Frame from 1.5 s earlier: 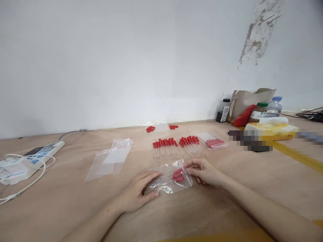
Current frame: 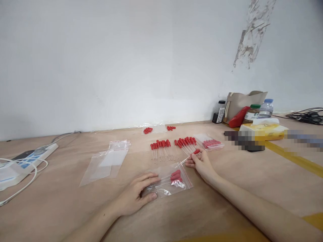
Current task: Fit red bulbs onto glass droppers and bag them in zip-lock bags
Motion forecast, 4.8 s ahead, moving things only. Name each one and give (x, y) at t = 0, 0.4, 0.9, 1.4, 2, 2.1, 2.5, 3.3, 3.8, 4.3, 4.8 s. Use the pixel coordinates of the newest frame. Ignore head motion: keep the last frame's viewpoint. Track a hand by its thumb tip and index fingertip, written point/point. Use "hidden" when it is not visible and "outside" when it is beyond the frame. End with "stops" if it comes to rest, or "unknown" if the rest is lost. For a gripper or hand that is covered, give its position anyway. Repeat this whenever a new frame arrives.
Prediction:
glass dropper with red bulb: (190, 157) (176, 169) (168, 174) (166, 173) stops
glass dropper with red bulb: hidden hidden hidden hidden hidden hidden (195, 154) (194, 163) (183, 172) (170, 178) (169, 179)
right hand: (190, 154)/(195, 150) (185, 163)/(188, 162) (181, 170)/(180, 171) (185, 169)/(179, 169) (175, 146)/(175, 144) (174, 145)/(175, 143) (192, 150)/(196, 139) (192, 160)/(200, 155) (186, 173)/(191, 168) (184, 175)/(180, 173) (186, 166)/(184, 165)

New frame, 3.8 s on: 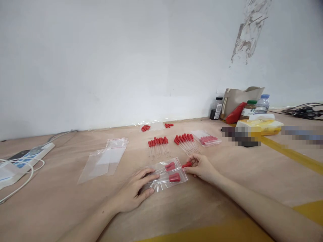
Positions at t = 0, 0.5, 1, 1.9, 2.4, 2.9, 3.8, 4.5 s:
clear zip-lock bag: (166, 175) (165, 175) (165, 175) (189, 138) (202, 140) stops
clear zip-lock bag: (94, 167) (94, 167) (94, 167) (94, 167) (94, 167) (93, 168) (127, 168) (165, 184)
glass dropper with red bulb: (180, 168) (167, 175) (166, 175) hidden hidden hidden hidden hidden
left hand: (152, 190)/(160, 177) (152, 190)/(158, 172) (152, 189)/(158, 172) (139, 175)/(143, 163) (126, 166)/(123, 157) (123, 165)/(116, 159) (136, 196)/(142, 176) (157, 189)/(160, 176)
right hand: (183, 169)/(188, 164) (180, 171)/(177, 169) (183, 162)/(181, 162) (205, 131)/(210, 135) (208, 135)/(214, 137) (202, 141)/(208, 144) (188, 138)/(189, 136) (189, 144)/(191, 130)

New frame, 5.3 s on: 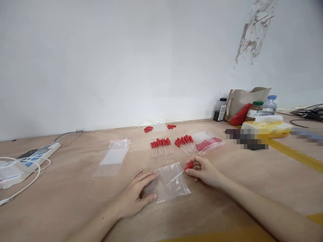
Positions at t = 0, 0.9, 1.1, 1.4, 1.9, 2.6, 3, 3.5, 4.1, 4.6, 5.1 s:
clear zip-lock bag: (167, 183) (169, 182) (169, 183) (169, 183) (169, 180) (173, 176) (174, 181) (172, 180) stops
glass dropper with red bulb: (182, 172) (176, 176) (177, 179) (173, 179) (172, 178) (174, 178) (174, 180) (172, 180) (173, 180) (176, 182) (175, 182)
glass dropper with red bulb: hidden hidden hidden hidden hidden hidden hidden (184, 146) (195, 158) (188, 168) (176, 178)
left hand: (155, 195)/(159, 175) (160, 196)/(163, 175) (160, 196)/(163, 174) (161, 196)/(164, 174) (159, 192)/(164, 179) (158, 191)/(164, 179) (156, 190)/(155, 191) (155, 190)/(160, 182) (155, 189)/(162, 184) (155, 189)/(160, 179) (155, 190)/(161, 179)
right hand: (186, 171)/(188, 165) (188, 174)/(187, 172) (189, 179)/(190, 177) (186, 178)/(187, 176) (184, 172)/(184, 180) (185, 166)/(185, 170) (187, 151)/(185, 152) (183, 143)/(182, 135) (196, 153)/(200, 148) (192, 165)/(196, 161) (187, 175)/(184, 174)

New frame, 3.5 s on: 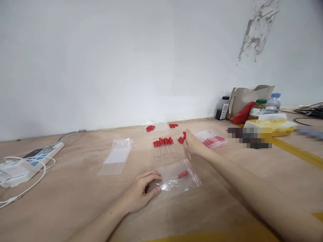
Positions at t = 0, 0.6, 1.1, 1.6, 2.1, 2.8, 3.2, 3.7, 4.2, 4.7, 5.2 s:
glass dropper with red bulb: (187, 145) (198, 157) (191, 167) (179, 176) (178, 177) hidden hidden hidden hidden hidden hidden
glass dropper with red bulb: hidden hidden hidden hidden hidden (183, 146) (198, 146) (189, 164) (178, 174) (176, 175) (176, 175)
left hand: (160, 188)/(164, 181) (159, 187)/(166, 182) (159, 187)/(164, 178) (159, 188)/(165, 178) (160, 187)/(166, 180) (159, 187)/(166, 181) (159, 188)/(166, 180) (159, 187)/(163, 172) (159, 187)/(163, 173) (159, 187)/(165, 176) (160, 188)/(166, 178)
right hand: (186, 142)/(184, 134) (199, 152)/(203, 147) (195, 163)/(200, 159) (190, 173)/(187, 173) (194, 159)/(193, 160) (183, 146)/(183, 145) (194, 148)/(203, 133) (193, 158)/(197, 155) (188, 170)/(186, 169) (191, 159)/(190, 159) (180, 149)/(179, 146)

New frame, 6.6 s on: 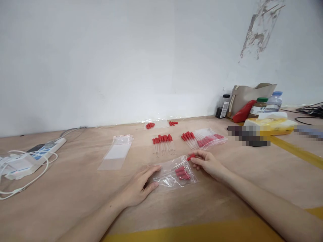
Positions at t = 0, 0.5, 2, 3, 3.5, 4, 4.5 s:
clear zip-lock bag: (174, 172) (173, 172) (174, 173) (174, 173) (174, 172) (173, 172) (191, 137)
glass dropper with red bulb: (183, 162) (174, 169) (172, 169) hidden hidden hidden hidden
glass dropper with red bulb: hidden hidden (196, 149) (183, 162) (175, 167) (170, 168) hidden
left hand: (157, 183)/(162, 167) (158, 182)/(163, 168) (158, 183)/(164, 174) (157, 183)/(163, 171) (157, 183)/(163, 170) (158, 182)/(163, 171) (143, 166)/(144, 157)
right hand: (190, 159)/(191, 155) (184, 161)/(182, 161) (195, 145)/(199, 134) (189, 158)/(191, 155) (181, 163)/(182, 162) (180, 160)/(180, 158) (203, 134)/(206, 140)

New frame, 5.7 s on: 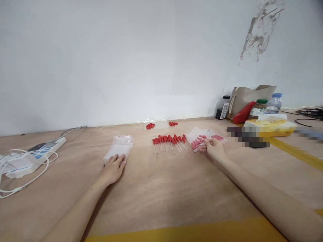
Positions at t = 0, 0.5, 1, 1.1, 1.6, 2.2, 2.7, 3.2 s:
clear zip-lock bag: (113, 156) (122, 150) (168, 176) (167, 176) (168, 175) (171, 175) stops
glass dropper with red bulb: hidden (188, 143) (188, 143) (188, 143) (187, 142) (191, 142) (197, 153) (191, 157)
left hand: (124, 160)/(123, 156) (124, 157)/(127, 153) (158, 197)/(166, 180) (159, 196)/(166, 179) (159, 196)/(166, 179) (156, 188)/(163, 179) (156, 188)/(164, 180) (157, 188)/(165, 177)
right hand: (203, 141)/(205, 141) (204, 141)/(204, 140) (194, 141)/(192, 139) (195, 140)/(192, 138) (185, 142)/(190, 143) (191, 141)/(191, 140) (192, 153)/(204, 141) (193, 153)/(197, 148)

